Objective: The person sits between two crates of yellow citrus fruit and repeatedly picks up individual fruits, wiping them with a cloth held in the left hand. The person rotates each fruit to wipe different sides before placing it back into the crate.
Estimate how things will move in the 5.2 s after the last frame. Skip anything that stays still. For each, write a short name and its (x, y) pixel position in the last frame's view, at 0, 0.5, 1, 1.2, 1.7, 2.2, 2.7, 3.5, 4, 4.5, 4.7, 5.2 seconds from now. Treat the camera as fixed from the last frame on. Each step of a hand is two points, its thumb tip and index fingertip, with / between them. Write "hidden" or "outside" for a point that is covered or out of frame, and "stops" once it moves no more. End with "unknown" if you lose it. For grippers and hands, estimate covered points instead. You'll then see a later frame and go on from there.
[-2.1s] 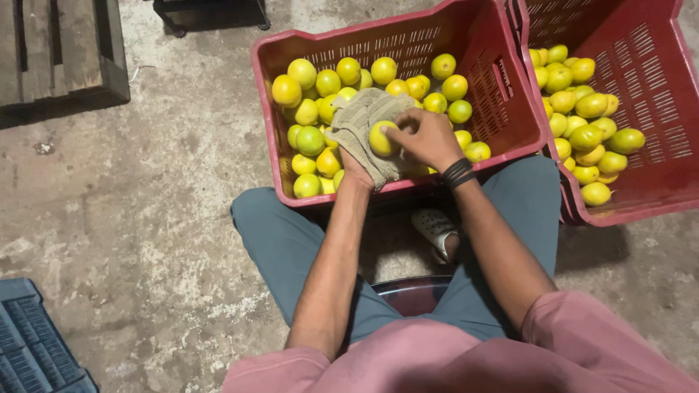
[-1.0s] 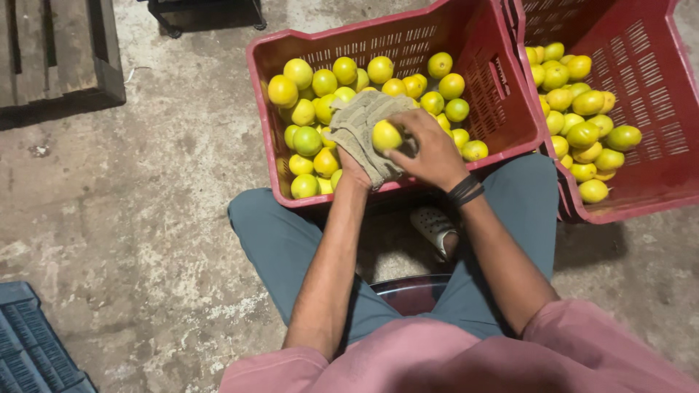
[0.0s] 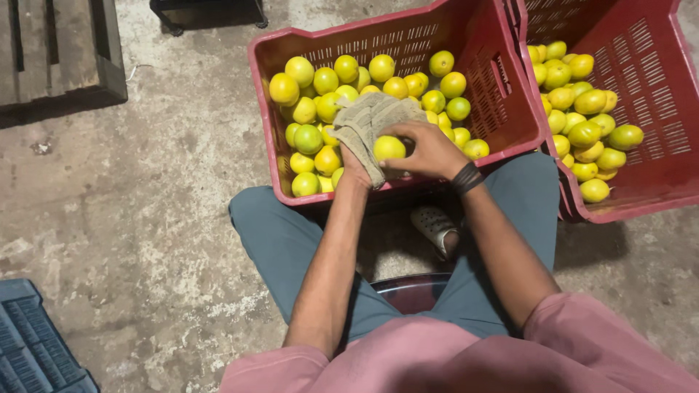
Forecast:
yellow citrus fruit: (389, 151) (586, 86) (626, 111) stops
yellow citrus fruit: hidden (451, 153) (431, 138) (424, 133) (404, 118) (382, 151) (386, 142) (386, 147) (379, 132) (377, 155) (378, 140) (378, 153)
left hand: (351, 117)/(380, 104) (338, 119)/(368, 101) (331, 129)/(355, 110) (333, 129)/(359, 110) (338, 123)/(369, 107) (344, 122)/(377, 114) (350, 121)/(376, 107) (346, 123)/(373, 107) (348, 122)/(373, 110) (346, 122)/(369, 111) stops
right hand: (386, 165)/(384, 136) (553, 102)/(506, 85) (436, 150)/(447, 138) (434, 161)/(448, 148) (400, 140)/(405, 104) (387, 161)/(390, 142) (381, 156)/(383, 125) (378, 160)/(388, 131) (387, 138)/(392, 114) (381, 143)/(392, 147) (389, 131)/(394, 122) (378, 153)/(388, 136)

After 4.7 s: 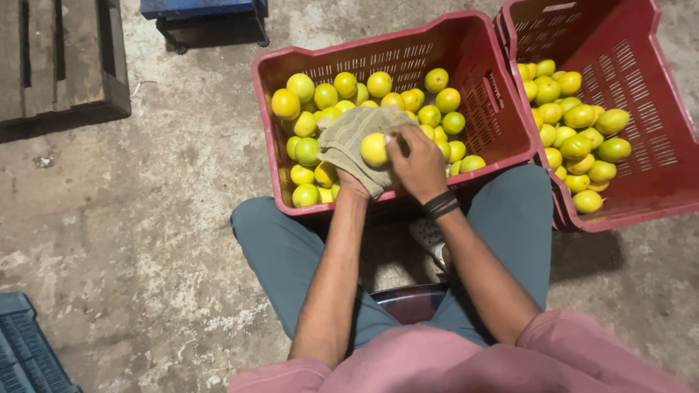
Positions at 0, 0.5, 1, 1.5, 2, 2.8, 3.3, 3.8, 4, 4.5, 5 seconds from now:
yellow citrus fruit: (376, 150) (376, 162) (373, 155) (374, 155) (373, 154) (371, 154) (368, 147) (369, 149) (368, 149) (371, 155) (371, 132)
right hand: (386, 140)/(391, 131) (376, 162)/(384, 146) (384, 147)/(396, 146) (368, 155)/(387, 147) (369, 170)/(371, 137) (368, 157)/(380, 142) (369, 162)/(374, 131) (378, 161)/(378, 129) (368, 152)/(375, 138) (370, 166)/(366, 134) (369, 142)/(380, 114)

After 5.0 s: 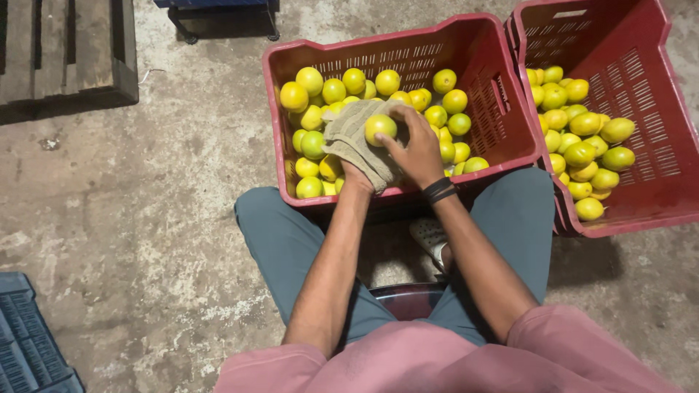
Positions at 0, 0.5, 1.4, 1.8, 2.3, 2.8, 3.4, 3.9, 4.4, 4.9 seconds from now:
yellow citrus fruit: (380, 129) (377, 156) hidden hidden hidden hidden hidden hidden hidden hidden
yellow citrus fruit: hidden hidden hidden hidden (432, 105) (383, 142) (383, 133) (379, 133) (382, 153) (384, 138)
left hand: (347, 124)/(370, 111) (340, 132)/(375, 122) (337, 131)/(362, 114) (337, 130)/(365, 112) (337, 130)/(365, 112) (360, 128)/(384, 121) (360, 124)/(384, 115) (357, 123)/(381, 113) stops
right hand: (377, 138)/(390, 111) (381, 168)/(380, 143) (432, 136)/(435, 117) (428, 151)/(433, 125) (426, 118)/(435, 88) (379, 157)/(389, 130) (382, 151)/(388, 119) (385, 124)/(396, 111) (379, 150)/(391, 142) (384, 155)/(390, 120)

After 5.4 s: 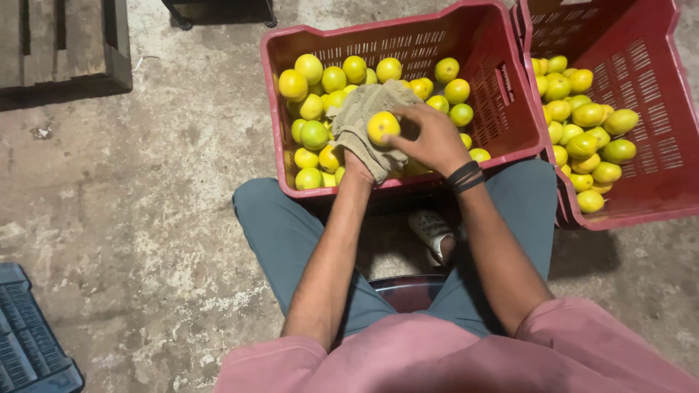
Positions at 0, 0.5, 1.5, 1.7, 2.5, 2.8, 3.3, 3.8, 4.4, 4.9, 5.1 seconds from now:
yellow citrus fruit: (383, 128) (373, 134) (376, 129) (377, 126) (382, 141) (379, 130) (384, 129) (380, 136) (378, 140) (387, 127) (389, 152)
right hand: (384, 139)/(392, 112) (383, 133)/(386, 153) (390, 159)/(387, 118) (382, 144)/(388, 110) (383, 142)/(401, 136) (388, 154)/(387, 117) (393, 124)/(406, 115) (390, 126)/(395, 131) (386, 127)/(397, 157) (382, 144)/(393, 108) (392, 155)/(393, 149)

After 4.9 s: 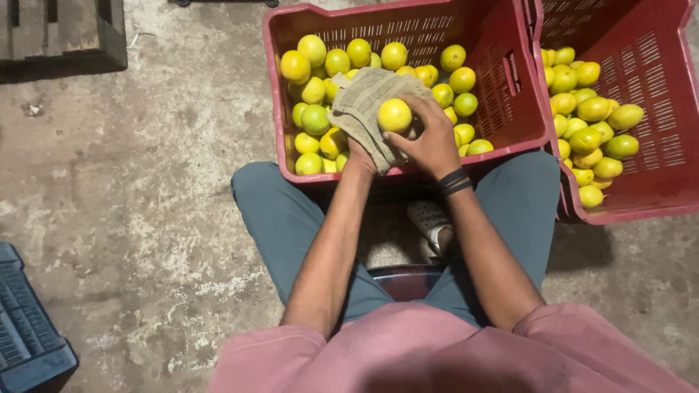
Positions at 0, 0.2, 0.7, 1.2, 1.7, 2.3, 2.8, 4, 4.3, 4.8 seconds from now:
yellow citrus fruit: (394, 116) (393, 142) (580, 98) (621, 127) stops
golden-yellow citrus fruit: (406, 74) (406, 74) (406, 74) (406, 74) (410, 76) (417, 66) (394, 129) (401, 113) (396, 131) (393, 109)
left hand: (356, 106)/(383, 97) (354, 109)/(379, 99) (343, 107)/(372, 91) (339, 111)/(368, 92) (339, 114)/(365, 94) (351, 107)/(380, 91) (351, 110)/(383, 98) (354, 108)/(380, 94) stops
right hand: (387, 134)/(401, 96) (397, 145)/(398, 139) (515, 83)/(501, 75) (414, 92)/(414, 67) (416, 82)/(416, 68) (406, 98)/(416, 62) (383, 146)/(388, 115) (388, 133)/(394, 102) (384, 148)/(389, 119) (388, 133)/(393, 96)

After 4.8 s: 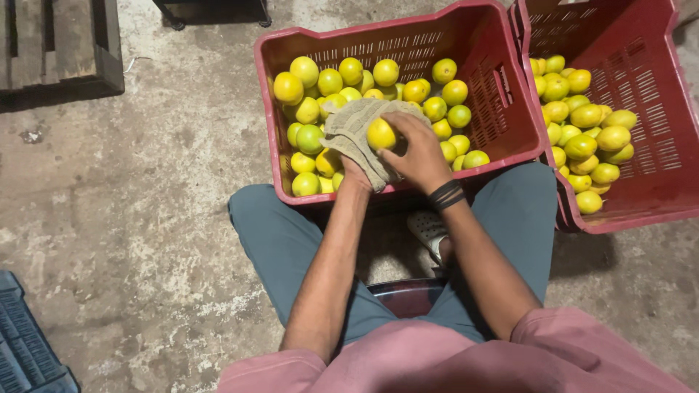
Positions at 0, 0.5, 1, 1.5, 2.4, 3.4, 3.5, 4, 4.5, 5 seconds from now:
golden-yellow citrus fruit: (381, 134) (382, 156) (382, 146) (384, 130) (377, 128) (374, 135) (376, 141) (380, 128) (382, 132) (376, 147)
right hand: (382, 150)/(385, 115) (389, 156)/(385, 138) (385, 157)/(391, 128) (386, 145)/(387, 116) (377, 142)/(383, 110) (365, 149)/(374, 115) (366, 150)/(378, 122) (374, 147)/(378, 107) (377, 116)/(393, 102) (371, 162)/(369, 129)

